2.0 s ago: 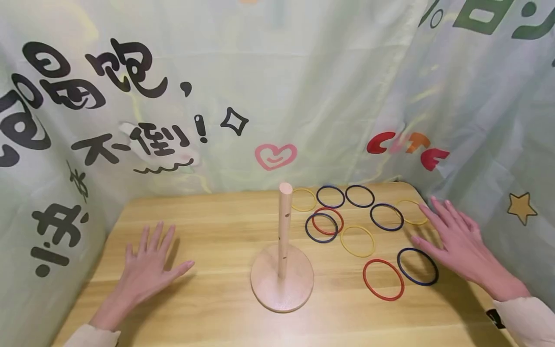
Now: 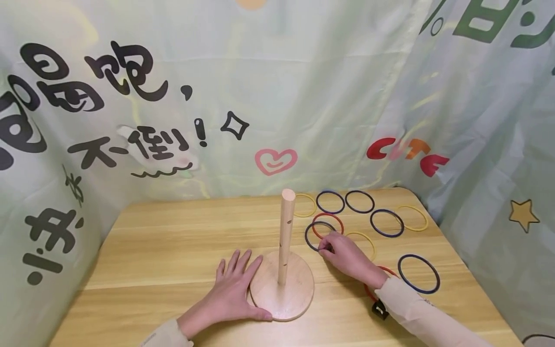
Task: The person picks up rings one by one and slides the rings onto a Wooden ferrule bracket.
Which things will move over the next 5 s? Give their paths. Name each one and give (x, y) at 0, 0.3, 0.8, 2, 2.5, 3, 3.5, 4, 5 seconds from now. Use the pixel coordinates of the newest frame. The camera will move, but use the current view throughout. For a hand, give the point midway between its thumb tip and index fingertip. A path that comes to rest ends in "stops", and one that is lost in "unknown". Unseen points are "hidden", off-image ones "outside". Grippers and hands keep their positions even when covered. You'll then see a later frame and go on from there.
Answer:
blue plastic ring: (321, 236) (322, 235) (329, 230) (292, 209) (289, 233) (286, 258) (286, 269) stops
left hand: (272, 286) (272, 284) (273, 279) (271, 275) stops
right hand: (325, 252) (329, 242) (349, 228) (319, 199) (313, 225) (305, 248) (303, 258) (302, 262) (326, 240)

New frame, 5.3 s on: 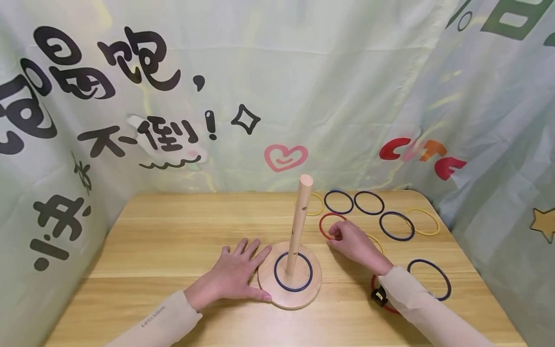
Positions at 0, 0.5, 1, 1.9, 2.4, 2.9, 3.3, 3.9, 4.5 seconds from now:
red plastic ring: (335, 227) (328, 231) (326, 237) (330, 255) (325, 224) (311, 200) (301, 210) (297, 237) (293, 260)
right hand: (333, 241) (330, 244) (335, 240) (347, 234) (352, 207) (337, 188) (324, 200) (316, 228) (311, 251)

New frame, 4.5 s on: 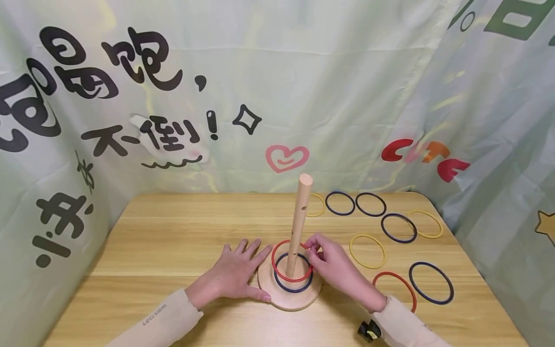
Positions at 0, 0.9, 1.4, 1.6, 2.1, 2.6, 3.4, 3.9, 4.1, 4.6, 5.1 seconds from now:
red plastic ring: (293, 260) (294, 271) stops
yellow plastic ring: (368, 252) (368, 252) (368, 252) (368, 252) (368, 252) (357, 249) (323, 266) (315, 256) (312, 234) (304, 199) (299, 224)
right hand: (311, 252) (311, 262) (327, 258) (343, 254) (364, 264) (357, 263) (343, 259) (343, 239) (346, 219) (335, 191) (322, 215)

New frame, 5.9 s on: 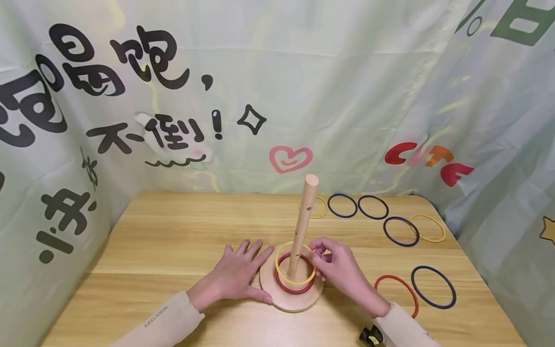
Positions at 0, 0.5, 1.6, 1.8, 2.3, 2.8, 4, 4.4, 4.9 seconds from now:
red plastic ring: (396, 298) (396, 298) (396, 298) (396, 298) (396, 298) (390, 290) (341, 263) (339, 253) (337, 210)
right hand: (315, 256) (313, 264) (354, 263) (366, 270) (383, 288) (379, 293) (367, 260) (367, 243) (363, 202)

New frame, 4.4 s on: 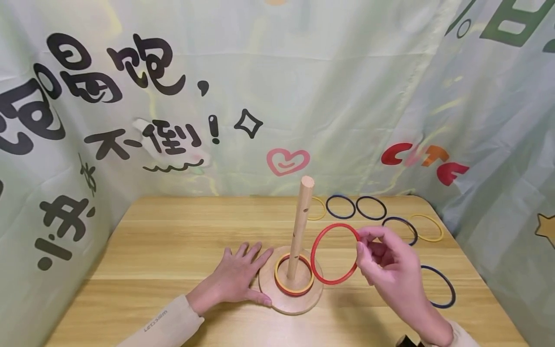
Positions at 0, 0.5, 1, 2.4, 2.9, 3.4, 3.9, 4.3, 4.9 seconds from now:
red plastic ring: (336, 254) (332, 211) (297, 195) (296, 259) (294, 269) stops
right hand: (364, 244) (358, 203) (328, 187) (318, 253) (315, 263) (315, 264) (346, 261) (387, 264) (417, 278)

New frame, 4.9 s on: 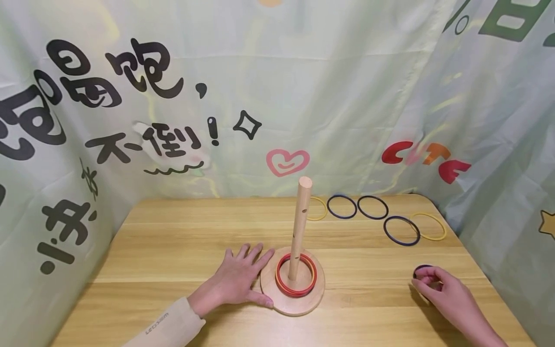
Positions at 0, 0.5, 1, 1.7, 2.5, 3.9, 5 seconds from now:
blue plastic ring: (435, 286) (432, 283) (396, 269) (355, 276) (325, 266) (298, 225) (297, 272)
right hand: (420, 277) (421, 287) (398, 280) (372, 274) (349, 243) (321, 217) (319, 266)

